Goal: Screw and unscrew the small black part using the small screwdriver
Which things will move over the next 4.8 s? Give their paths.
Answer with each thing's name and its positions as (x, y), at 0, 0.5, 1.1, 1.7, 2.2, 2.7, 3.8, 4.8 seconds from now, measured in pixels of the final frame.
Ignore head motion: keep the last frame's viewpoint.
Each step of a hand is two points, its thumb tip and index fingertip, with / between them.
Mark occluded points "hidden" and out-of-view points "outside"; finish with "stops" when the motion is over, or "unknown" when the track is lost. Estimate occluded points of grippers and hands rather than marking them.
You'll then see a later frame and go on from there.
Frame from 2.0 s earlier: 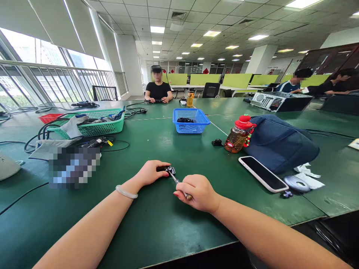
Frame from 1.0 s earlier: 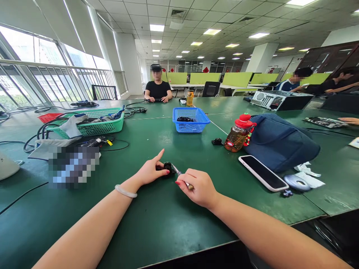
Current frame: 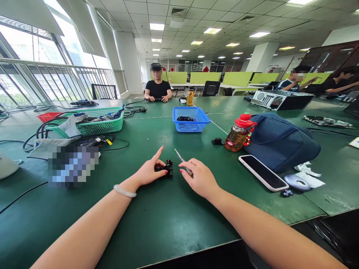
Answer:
small black plastic part: (164, 170) (164, 172) hidden hidden (111, 154) hidden (106, 163) (106, 163)
left hand: (167, 172)/(163, 147) (167, 176)/(171, 153) (171, 169)/(171, 156) (124, 159)/(130, 151) (114, 154)/(112, 151) unknown

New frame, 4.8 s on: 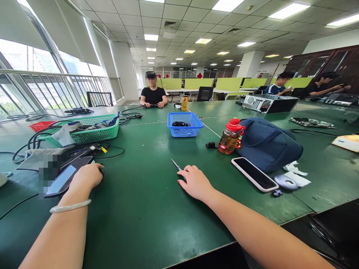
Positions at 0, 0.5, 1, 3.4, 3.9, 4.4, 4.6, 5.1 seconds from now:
small black plastic part: (101, 172) (101, 172) (102, 174) (100, 176) (100, 176) (103, 166) (104, 166) (107, 166)
left hand: (98, 174)/(103, 168) (96, 173)/(101, 166) (94, 176)/(105, 167) (98, 173)/(101, 170) (98, 176)/(99, 172) (109, 162)/(102, 162) (114, 166)/(105, 168) (105, 170)/(107, 169)

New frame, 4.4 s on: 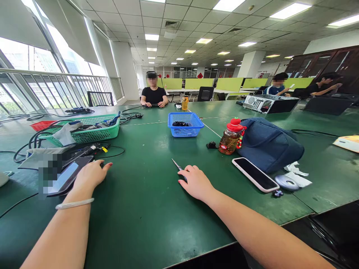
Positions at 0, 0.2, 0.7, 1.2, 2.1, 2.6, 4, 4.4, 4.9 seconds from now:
small silver screwdriver: (181, 169) (180, 168) (181, 169) (180, 169) (180, 169) (180, 168) (182, 172) (181, 169) (176, 189)
small black plastic part: (103, 165) (105, 165) (108, 166) (91, 159) hidden hidden (162, 173) stops
left hand: (109, 162)/(103, 161) (115, 165)/(106, 168) (105, 170)/(108, 168) (95, 159)/(94, 156) (103, 171)/(99, 168) (102, 173)/(103, 166) (163, 176)/(164, 164) (163, 178)/(162, 172) (164, 178)/(163, 174)
right hand: (180, 180)/(178, 174) (180, 180)/(178, 174) (180, 180)/(178, 174) (180, 180)/(178, 174) (180, 180)/(178, 174) (179, 180)/(178, 174) (183, 179)/(185, 174) (185, 171)/(186, 172) (180, 195)/(177, 196)

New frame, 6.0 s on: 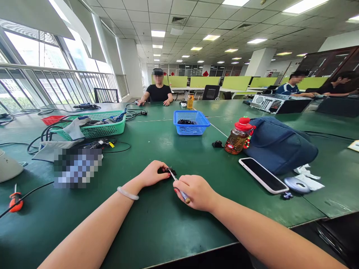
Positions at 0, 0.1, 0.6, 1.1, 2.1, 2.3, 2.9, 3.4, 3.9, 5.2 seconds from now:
small silver screwdriver: (180, 188) (180, 187) (181, 190) (183, 187) (191, 169) (192, 168) (188, 168) (185, 166) stops
small black plastic part: (166, 171) (166, 171) (166, 173) (167, 173) (165, 173) (162, 176) (153, 169) (133, 164) (116, 159) (109, 163)
left hand: (170, 175)/(169, 174) (171, 175)/(169, 174) (170, 176)/(168, 175) (170, 179)/(168, 175) (169, 179)/(169, 173) (164, 180)/(168, 166) (152, 164)/(155, 160) (171, 172)/(172, 164) (115, 161)/(120, 156) (109, 160)/(109, 157)
right hand: (177, 189)/(176, 189) (177, 188)/(176, 189) (179, 191)/(177, 193) (180, 186)/(177, 188) (186, 168)/(185, 171) (188, 167)/(186, 170) (183, 174)/(182, 168) (183, 178)/(182, 171) stops

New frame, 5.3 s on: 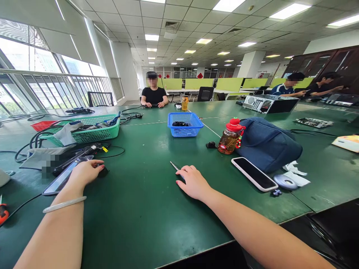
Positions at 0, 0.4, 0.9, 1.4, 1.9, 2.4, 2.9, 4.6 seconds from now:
left hand: (103, 165)/(102, 164) (100, 167)/(101, 166) (98, 171)/(104, 165) (100, 167)/(103, 164) (99, 161)/(101, 160) (106, 155)/(93, 168) (102, 157)/(92, 165) (102, 169)/(105, 167)

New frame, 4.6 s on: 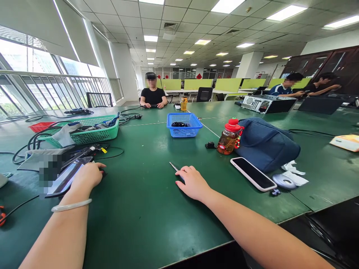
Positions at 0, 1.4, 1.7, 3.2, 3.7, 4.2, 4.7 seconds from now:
left hand: (101, 170)/(104, 168) (108, 166)/(105, 166) (112, 168)/(108, 169) unknown

